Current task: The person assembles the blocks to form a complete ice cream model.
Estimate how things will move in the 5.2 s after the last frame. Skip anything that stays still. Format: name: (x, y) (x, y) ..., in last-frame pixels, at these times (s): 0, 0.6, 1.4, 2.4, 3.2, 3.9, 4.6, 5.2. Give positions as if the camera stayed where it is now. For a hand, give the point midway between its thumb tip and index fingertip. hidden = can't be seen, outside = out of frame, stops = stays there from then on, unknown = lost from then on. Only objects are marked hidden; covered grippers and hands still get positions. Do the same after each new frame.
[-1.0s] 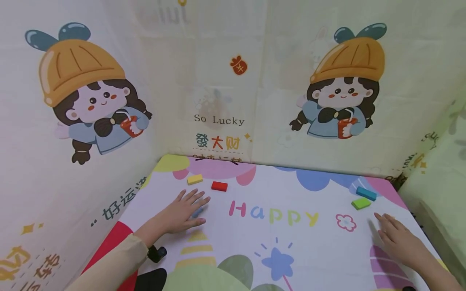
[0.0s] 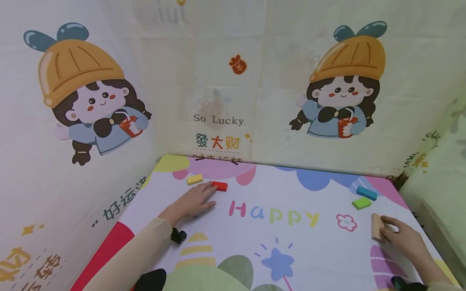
natural wooden block: (377, 227) (350, 230) (311, 239) (283, 242) (272, 243) stops
red block: (219, 186) (219, 186) (227, 190) (233, 192) (248, 200) (261, 210) (264, 214) (267, 214)
left hand: (215, 198) (216, 197) (225, 201) (229, 192) (245, 201) (257, 211) (255, 208) (259, 212)
right hand: (385, 228) (357, 229) (316, 236) (286, 240) (274, 243) (273, 242) (282, 219) (281, 217)

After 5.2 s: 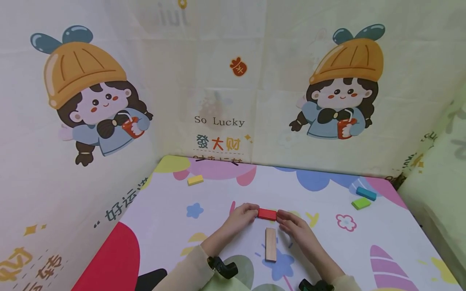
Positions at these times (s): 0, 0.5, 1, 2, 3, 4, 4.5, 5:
red block: (267, 214) (269, 219) (269, 221) stops
green block: (361, 203) (361, 203) (361, 203) (361, 203) (361, 203) (357, 206) (345, 208) (332, 210)
left hand: (259, 212) (261, 216) (261, 221) (270, 236) (275, 250) (275, 251) unknown
right hand: (281, 217) (283, 222) (284, 225) (287, 228) (367, 204) (367, 206) (356, 209) (344, 210)

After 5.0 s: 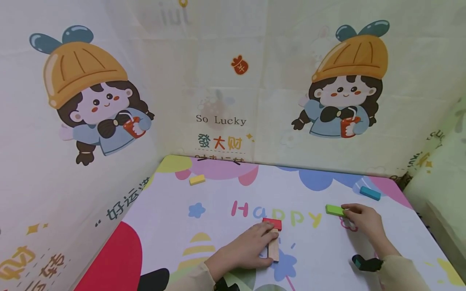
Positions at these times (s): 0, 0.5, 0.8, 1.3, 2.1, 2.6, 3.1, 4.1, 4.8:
green block: (335, 210) (319, 211) (314, 211) (302, 211) (287, 211) (279, 210) (274, 209) (275, 210) (272, 213)
left hand: (277, 251) (277, 251) (276, 251) (277, 251) (277, 252) (277, 252) (278, 251) (266, 206) (262, 208)
right hand: (348, 210) (332, 211) (325, 211) (312, 211) (296, 210) (288, 210) (289, 205) (295, 203) (292, 206)

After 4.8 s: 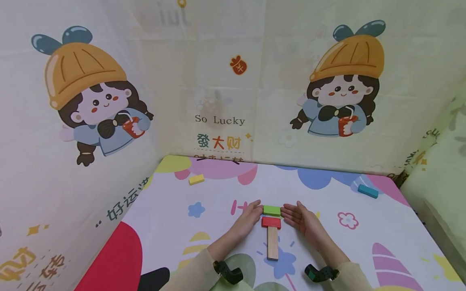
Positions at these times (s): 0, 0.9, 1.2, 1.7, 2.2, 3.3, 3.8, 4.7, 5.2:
blue block: (368, 191) (368, 191) (368, 191) (368, 191) (368, 191) (368, 190) (368, 190) (358, 193) (343, 194)
left hand: (261, 207) (261, 210) (263, 213) (277, 230) (278, 247) stops
right hand: (291, 204) (290, 208) (290, 208) (292, 211) (311, 210) (363, 197) (372, 196) (362, 202) (347, 203)

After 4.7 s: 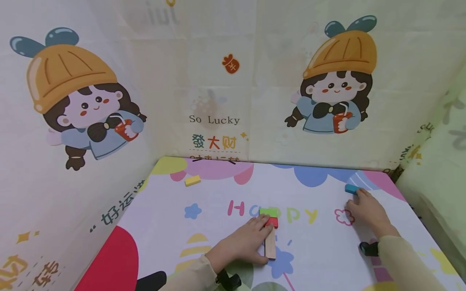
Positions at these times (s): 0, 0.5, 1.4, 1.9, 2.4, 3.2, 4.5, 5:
blue block: (354, 190) (338, 191) (311, 192) (298, 193) (289, 194) (280, 196) (274, 194) (272, 194)
right hand: (358, 199) (343, 200) (317, 200) (304, 200) (297, 201) (292, 195) stops

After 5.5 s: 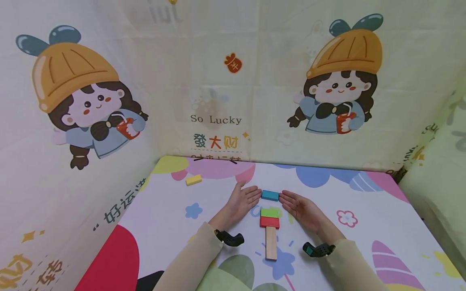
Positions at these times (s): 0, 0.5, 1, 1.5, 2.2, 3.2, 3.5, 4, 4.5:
yellow block: (193, 179) (193, 179) (193, 179) (193, 179) (193, 179) (193, 177) (193, 177) (200, 178) (213, 180)
left hand: (251, 186) (250, 189) (250, 194) (251, 197) (246, 196) (198, 185) (197, 186) (204, 187) (216, 189)
right hand: (290, 193) (288, 196) (288, 200) (289, 202) (284, 209) (269, 238) stops

